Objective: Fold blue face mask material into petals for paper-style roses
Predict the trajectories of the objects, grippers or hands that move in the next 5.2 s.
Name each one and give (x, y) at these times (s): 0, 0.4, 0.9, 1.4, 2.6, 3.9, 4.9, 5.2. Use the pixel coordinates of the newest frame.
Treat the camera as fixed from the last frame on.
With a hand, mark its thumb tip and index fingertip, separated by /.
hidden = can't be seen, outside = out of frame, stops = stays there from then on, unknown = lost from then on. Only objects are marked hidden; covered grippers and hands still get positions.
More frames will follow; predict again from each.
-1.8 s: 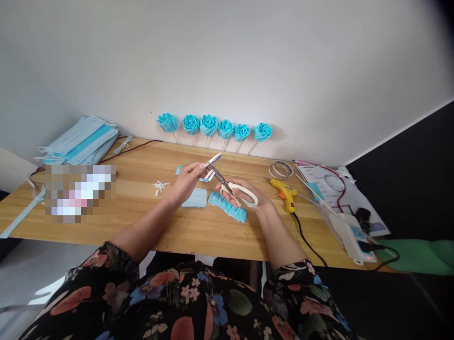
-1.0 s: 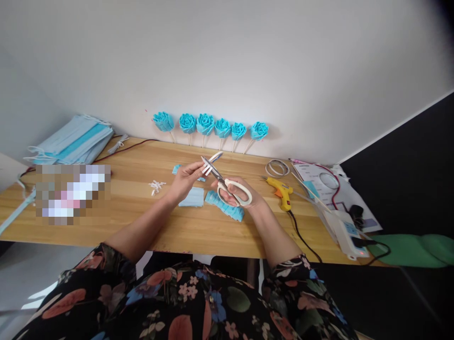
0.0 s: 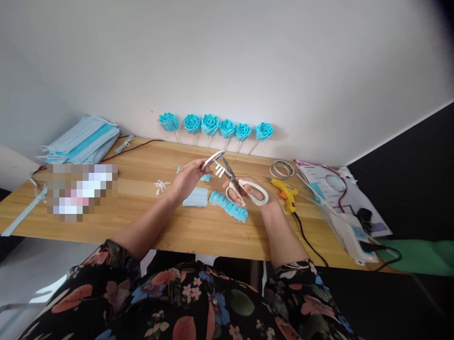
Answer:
white-handled scissors: (239, 185) (238, 186) (232, 189) (230, 189) (229, 187) (230, 185) (225, 189) (225, 191)
right hand: (245, 187)/(227, 190) (245, 190)/(225, 192) (236, 192)/(220, 194) (234, 190)/(217, 192) (234, 186)/(214, 189) (237, 183)/(217, 187) (228, 186)/(212, 194) (224, 192)/(212, 194)

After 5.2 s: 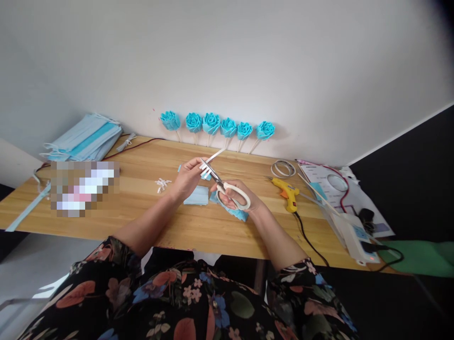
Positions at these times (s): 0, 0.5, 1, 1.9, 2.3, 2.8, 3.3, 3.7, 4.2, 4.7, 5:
white-handled scissors: (226, 189) (233, 185) (231, 187) (230, 188) (227, 188) (225, 187) (225, 186) (224, 187) (221, 191) (240, 179) (236, 180)
left hand: (207, 164)/(209, 163) (204, 158)/(204, 166) (199, 156)/(203, 163) (204, 159)/(202, 169) (208, 162)/(206, 170) (204, 159)/(205, 161) (205, 161)/(205, 165) (206, 161)/(206, 165) (206, 161)/(206, 164) (203, 159)/(198, 167) (202, 155)/(197, 167)
right hand: (225, 190)/(213, 193) (240, 185)/(221, 187) (235, 186)/(218, 192) (232, 187)/(217, 192) (231, 185)/(214, 190) (229, 184)/(212, 189) (227, 183)/(211, 188) (226, 183)/(211, 189) (223, 196)/(208, 193) (250, 173)/(225, 179) (245, 175)/(221, 181)

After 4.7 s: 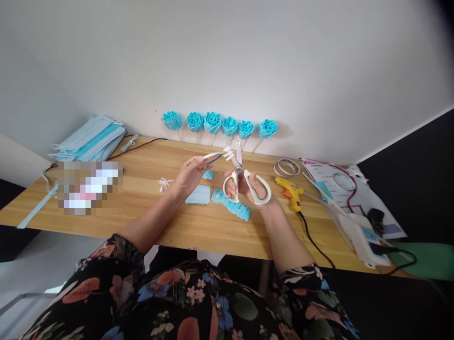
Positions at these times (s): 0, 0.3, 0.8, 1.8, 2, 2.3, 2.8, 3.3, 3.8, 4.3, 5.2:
white-handled scissors: (241, 178) (237, 179) (236, 179) (231, 186) (229, 188) (229, 188) (230, 187) (232, 186) (226, 190) (294, 170) (270, 218)
thin white tape roll: (211, 158) (210, 156) (209, 156) (207, 154) (207, 154) (210, 155) (215, 156) (213, 155) (214, 156) (233, 164) (252, 172)
left hand: (204, 158)/(200, 167) (203, 155)/(198, 167) (200, 153)/(197, 166) (203, 155)/(197, 167) (203, 153)/(198, 167) (205, 155)/(203, 166) (208, 160)/(206, 169) (208, 160)/(207, 166) (209, 162)/(214, 162) (232, 176)/(235, 173) (209, 209)/(212, 206)
right hand: (252, 172)/(227, 178) (246, 174)/(222, 180) (246, 173)/(222, 180) (238, 181)/(216, 190) (237, 182)/(216, 194) (235, 183)/(214, 190) (232, 183)/(216, 190) (232, 179)/(218, 188) (224, 188)/(214, 194) (301, 170)/(292, 158) (277, 216)/(272, 219)

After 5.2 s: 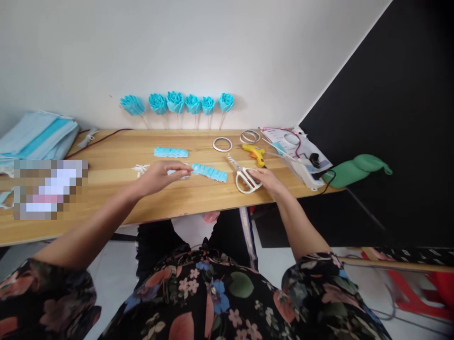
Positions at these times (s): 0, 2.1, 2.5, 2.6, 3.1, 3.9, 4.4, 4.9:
row of folded blue petals: (210, 173) (210, 173) (210, 173) (210, 173) (210, 173) (202, 168) (205, 183) (204, 190)
right hand: (246, 169)/(244, 176) (245, 174)/(245, 175) (244, 174)/(243, 174) (245, 174)/(243, 173) (218, 175)/(214, 174) (201, 173)/(197, 163) (209, 188)/(199, 178) (203, 161)/(200, 164)

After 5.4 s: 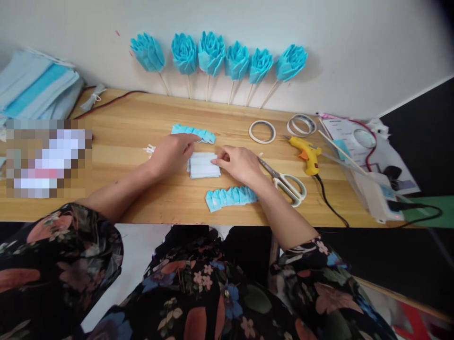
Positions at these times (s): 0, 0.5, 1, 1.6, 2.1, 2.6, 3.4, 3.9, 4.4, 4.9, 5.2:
stack of cut pale blue mask rectangles: (204, 165) (205, 166) (221, 145) (224, 164) (214, 159) (213, 149) (210, 149) (211, 149) (210, 149) (207, 157) (210, 147)
left hand: (191, 145)/(199, 141) (192, 149)/(202, 147) (195, 151)/(197, 155) (200, 150)/(200, 152) (207, 149)/(215, 141) (209, 149)/(210, 120) (209, 155)/(212, 134) (207, 151)/(204, 154) (209, 150)/(203, 153) (208, 154)/(206, 156) (204, 148)/(206, 148)
right hand: (214, 160)/(220, 161) (211, 161)/(212, 160) (231, 141)/(231, 139) (223, 156)/(227, 151) (218, 156)/(215, 138) (211, 161)/(221, 116) (216, 156)/(212, 144) (217, 152)/(217, 147) (216, 153)/(219, 151) (214, 154)/(215, 150) (218, 153)/(219, 150)

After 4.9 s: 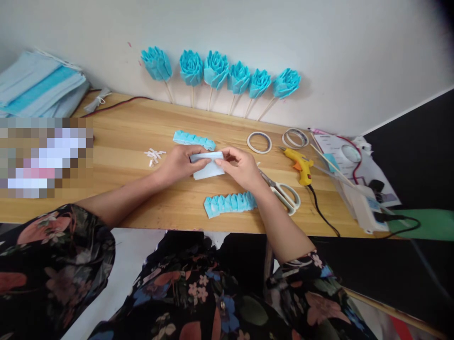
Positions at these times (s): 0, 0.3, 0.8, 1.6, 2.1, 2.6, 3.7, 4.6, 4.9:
stack of cut pale blue mask rectangles: (208, 163) (211, 154) (209, 158) (216, 157) (216, 158) (215, 159) (215, 157) (220, 154) (216, 159)
left hand: (209, 160)/(206, 162) (206, 155)/(207, 155) (206, 155)/(204, 155) (212, 163)/(211, 156) (211, 163)/(212, 144) (211, 159)/(207, 161) (214, 164)/(214, 154) (213, 163)/(214, 147) (207, 159)/(208, 160)
right hand: (215, 160)/(215, 157) (218, 160)/(219, 157) (214, 163)/(214, 153) (216, 163)/(215, 157) (216, 164)/(215, 153) (216, 162)/(217, 160) (227, 146)/(226, 152) (222, 156)/(219, 155) (217, 162)/(213, 156)

